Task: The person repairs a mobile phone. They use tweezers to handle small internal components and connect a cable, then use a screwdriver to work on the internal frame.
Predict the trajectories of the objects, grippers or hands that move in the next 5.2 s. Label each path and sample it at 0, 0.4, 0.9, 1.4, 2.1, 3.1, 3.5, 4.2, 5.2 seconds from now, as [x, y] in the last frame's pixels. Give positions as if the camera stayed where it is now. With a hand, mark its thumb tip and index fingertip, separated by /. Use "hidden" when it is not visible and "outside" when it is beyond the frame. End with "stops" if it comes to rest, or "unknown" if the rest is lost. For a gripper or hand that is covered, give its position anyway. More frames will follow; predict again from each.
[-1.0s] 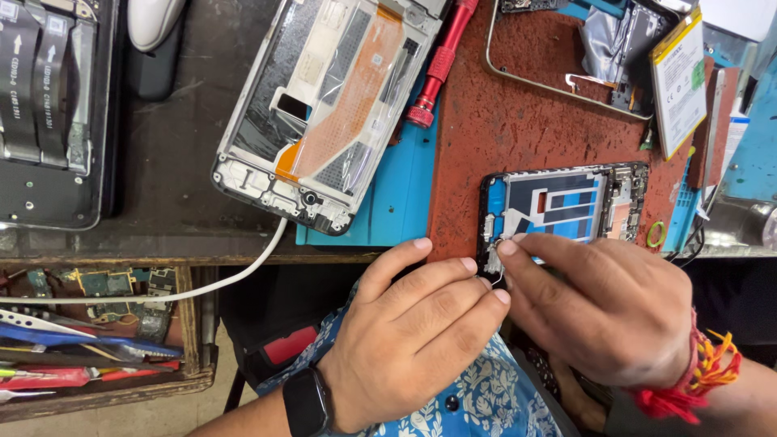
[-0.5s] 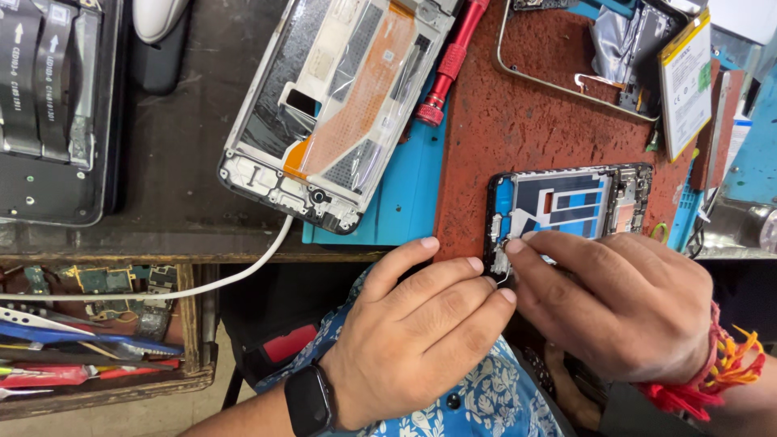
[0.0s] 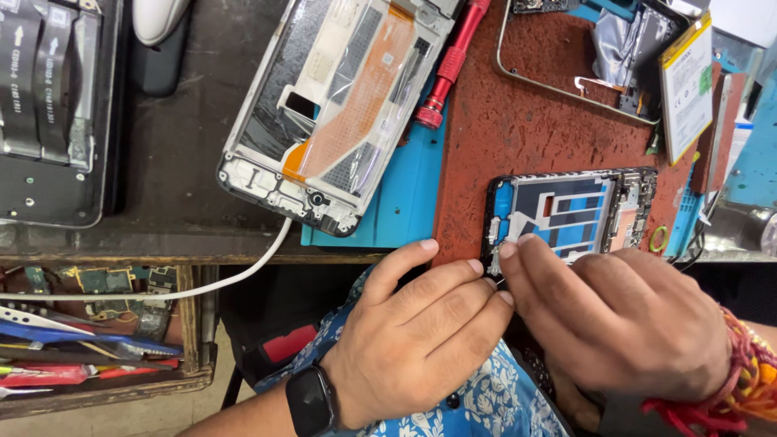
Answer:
phone mid-frame with blue and black adhesive strips: [571, 220] [572, 224] [586, 243] [602, 286] [660, 257] [591, 239] [608, 244] [582, 234] [573, 215]
thin flat metal pry tool: [719, 131] [719, 131] [719, 131] [719, 131] [719, 131] [710, 135] [738, 167] [660, 370] [501, 286]
left hand: [486, 328]/[507, 303] [488, 325]/[509, 306] [491, 340]/[520, 320] [486, 348]/[498, 333] [560, 337]/[611, 227] [544, 347]/[538, 286] [555, 356]/[550, 302] [519, 328]/[489, 270] [518, 315]/[463, 230]
right hand: [550, 284]/[513, 241] [554, 287]/[530, 249] [564, 298]/[538, 273] [526, 370]/[518, 359] [625, 321]/[696, 283] [774, 172]/outside [754, 183]/[753, 174] [639, 400]/[654, 369] [521, 337]/[541, 334]

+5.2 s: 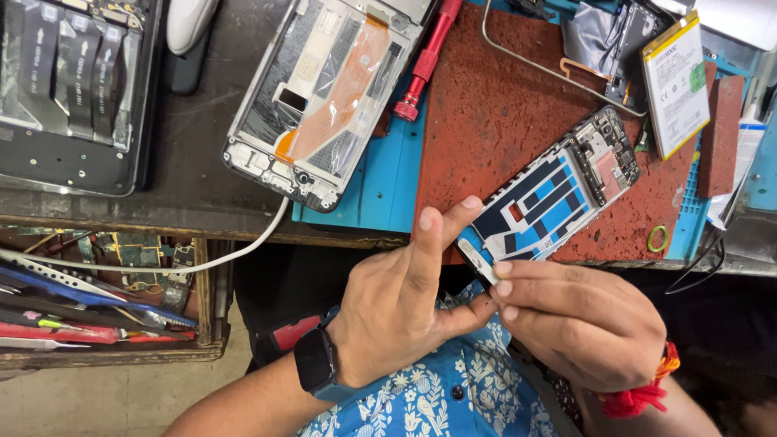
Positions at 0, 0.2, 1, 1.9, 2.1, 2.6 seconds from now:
thin flat metal pry tool: [492, 277] [495, 280] [497, 282] [602, 301] [591, 288] [510, 293]
right hand: [498, 314]/[515, 311] [500, 315]/[518, 312] [493, 321]/[515, 316] [553, 291]/[581, 290] [544, 280]/[567, 278] [513, 323]/[538, 314]

